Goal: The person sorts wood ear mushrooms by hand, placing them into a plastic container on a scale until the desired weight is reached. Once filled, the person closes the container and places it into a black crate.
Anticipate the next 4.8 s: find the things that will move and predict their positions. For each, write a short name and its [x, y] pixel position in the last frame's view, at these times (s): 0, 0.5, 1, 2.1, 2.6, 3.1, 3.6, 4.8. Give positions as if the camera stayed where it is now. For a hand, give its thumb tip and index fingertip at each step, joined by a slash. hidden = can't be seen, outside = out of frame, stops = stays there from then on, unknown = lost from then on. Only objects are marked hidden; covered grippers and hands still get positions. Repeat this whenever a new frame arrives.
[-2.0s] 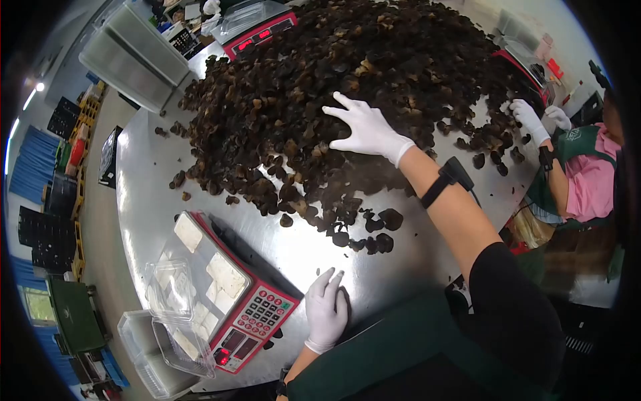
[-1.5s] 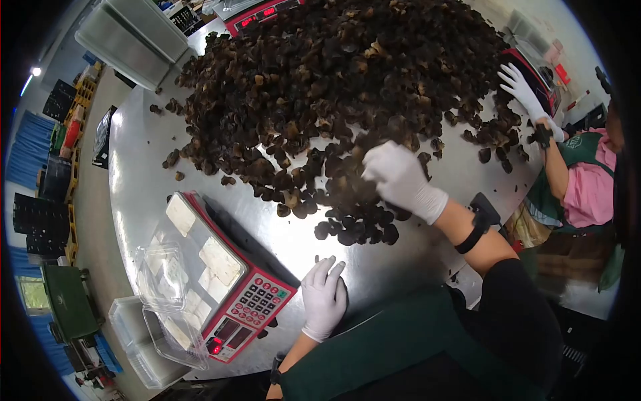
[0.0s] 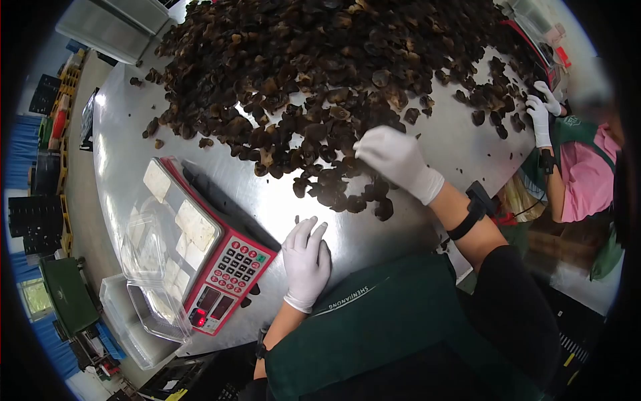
clear plastic clamshell container: [153, 281] [152, 281] [155, 243] stops
handful of wood ear mushrooms: hidden [387, 109] [243, 153] [165, 260] stops
left hand: [319, 243]/[324, 227] [167, 354]/[141, 330] [190, 309]/[179, 297] [176, 328]/[155, 334] [169, 301]/[153, 299] [151, 287]/[140, 278] [346, 296]/[346, 273] [325, 268]/[336, 258]
right hand: [361, 154]/[362, 148] [380, 90]/[368, 89] [200, 148]/[180, 151] [170, 315]/[146, 295] [467, 210]/[464, 209] [457, 200]/[449, 190] [345, 279]/[330, 257] [371, 145]/[376, 146]

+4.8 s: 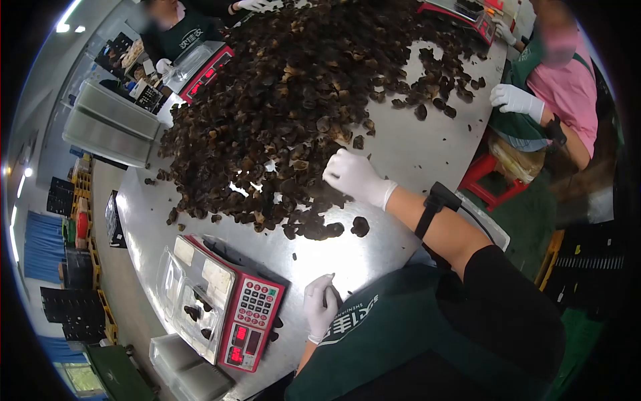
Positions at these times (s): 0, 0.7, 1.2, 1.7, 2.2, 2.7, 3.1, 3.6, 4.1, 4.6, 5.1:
handful of wood ear mushrooms: [335, 170] [314, 194] [185, 306] [190, 328] [191, 320] [178, 329] [179, 325] [188, 324] [197, 323] stops
left hand: [327, 288]/[330, 277] [306, 309]/[307, 300] [200, 346]/[180, 340] [191, 344]/[174, 338] [188, 322]/[178, 314] [171, 335]/[167, 324] [172, 335]/[162, 329] [211, 326]/[195, 322] [343, 290]/[330, 269] [328, 288]/[328, 273] [329, 287]/[328, 273]
right hand: [328, 180]/[334, 179] [300, 174]/[289, 182] [161, 296]/[168, 305] [192, 266]/[194, 273] [355, 193]/[349, 202] [361, 190]/[355, 202] [339, 208]/[335, 218] [202, 333]/[192, 317] [462, 238]/[462, 225] [316, 195]/[304, 196] [304, 243]/[273, 220]

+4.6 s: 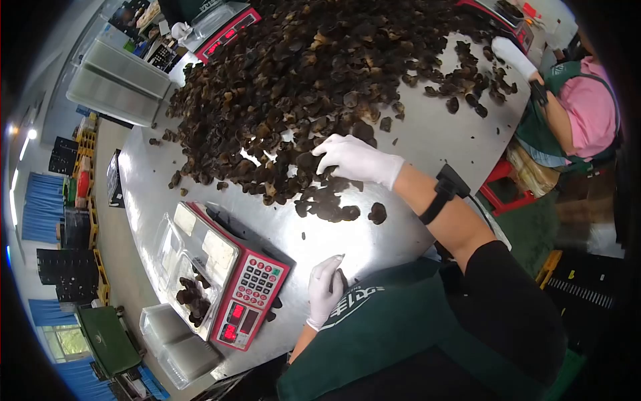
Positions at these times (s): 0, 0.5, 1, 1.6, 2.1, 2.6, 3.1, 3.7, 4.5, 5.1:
handful of wood ear mushrooms: hidden hidden [325, 175] [263, 207] [175, 274] [176, 302] hidden hidden hidden hidden
left hand: [335, 273]/[338, 258] [336, 272]/[338, 259] [336, 275]/[339, 262] [207, 318]/[189, 309] [186, 307]/[168, 298] [231, 319]/[210, 317] [333, 291]/[328, 275] [328, 277]/[332, 267] stops
right hand: [335, 173]/[323, 173] [317, 224]/[287, 195] [312, 163]/[311, 166] [247, 179]/[238, 189] [150, 266]/[153, 274] [210, 307]/[195, 303] [446, 227]/[440, 219] [331, 192]/[327, 186] [349, 230]/[334, 198] [307, 222]/[292, 194]

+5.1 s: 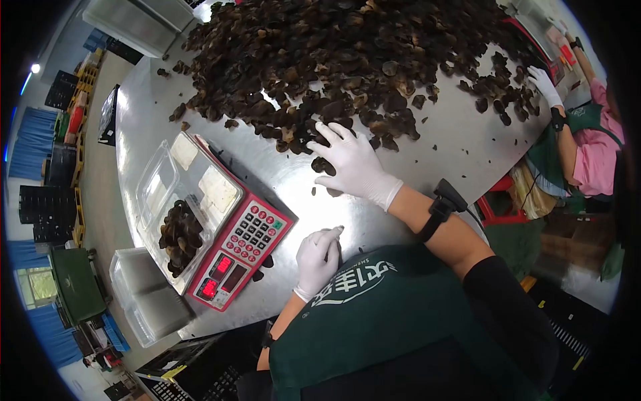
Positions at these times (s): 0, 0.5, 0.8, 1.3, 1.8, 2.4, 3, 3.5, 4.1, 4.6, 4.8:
handful of wood ear mushrooms: hidden hidden hidden hidden hidden hidden [336, 113] [176, 181] hidden hidden hidden
left hand: [333, 241]/[340, 231] [333, 241]/[339, 232] [333, 242]/[338, 232] [330, 183]/[329, 167] [322, 161]/[325, 148] [343, 161]/[339, 152] [338, 200]/[335, 194] [147, 261]/[139, 257] [173, 243]/[159, 228] [313, 197]/[309, 169] [369, 189]/[373, 162]
right hand: [323, 177]/[314, 143] [355, 195]/[351, 180] [331, 196]/[325, 181] [359, 191]/[356, 178] [396, 136]/[396, 103] [403, 170]/[404, 156] [334, 115]/[333, 106] [168, 170]/[168, 175] [272, 153]/[264, 131] [407, 156]/[399, 145] [418, 150]/[405, 144]

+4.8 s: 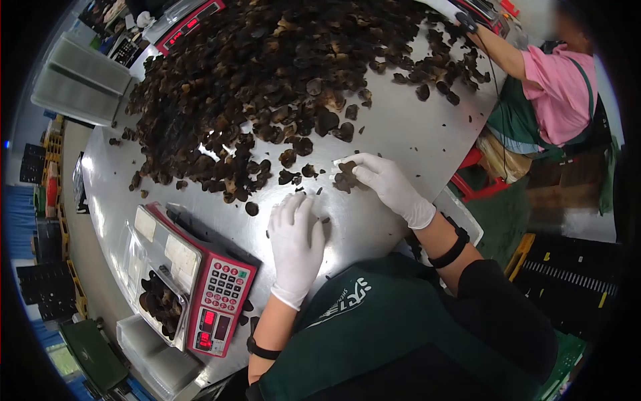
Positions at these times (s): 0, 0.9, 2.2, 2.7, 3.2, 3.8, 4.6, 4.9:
dark wood ear mushroom piece: [348, 176] [354, 180] [386, 229] [380, 234] [367, 222] [330, 234] [300, 242] [290, 263]
left hand: [313, 224]/[307, 198] [356, 195]/[350, 173] [362, 217]/[360, 190] [383, 251]/[376, 208] [358, 232]/[354, 229] [312, 216]/[327, 201] [289, 223]/[303, 215] [280, 244]/[293, 234]
right hand: [355, 170]/[341, 166] [360, 172]/[362, 167] [394, 193]/[387, 188] [399, 215]/[390, 205] [378, 210]/[377, 213] [339, 217]/[333, 207] [308, 121]/[295, 107] [280, 124]/[278, 118]

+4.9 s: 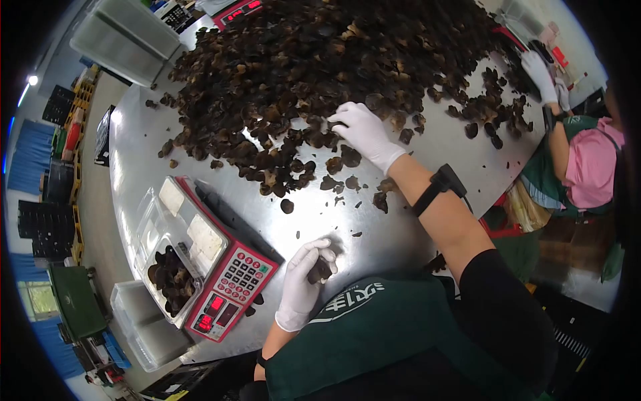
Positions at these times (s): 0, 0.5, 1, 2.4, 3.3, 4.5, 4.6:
dark wood ear mushroom piece: [319, 270] [236, 335] hidden hidden hidden hidden hidden
handful of wood ear mushrooms: [335, 130] [322, 146] [159, 290] hidden hidden hidden hidden
left hand: [313, 250]/[328, 243] [217, 324]/[229, 315] [146, 301]/[136, 285] [161, 304]/[146, 289] [174, 284]/[167, 276] [132, 301]/[121, 289] [132, 309]/[121, 299]
right hand: [333, 129]/[332, 122] [314, 116]/[289, 126] [142, 280]/[145, 274] [183, 269]/[173, 257] [158, 246]/[163, 241] [136, 265]/[146, 266] [139, 265]/[148, 266]

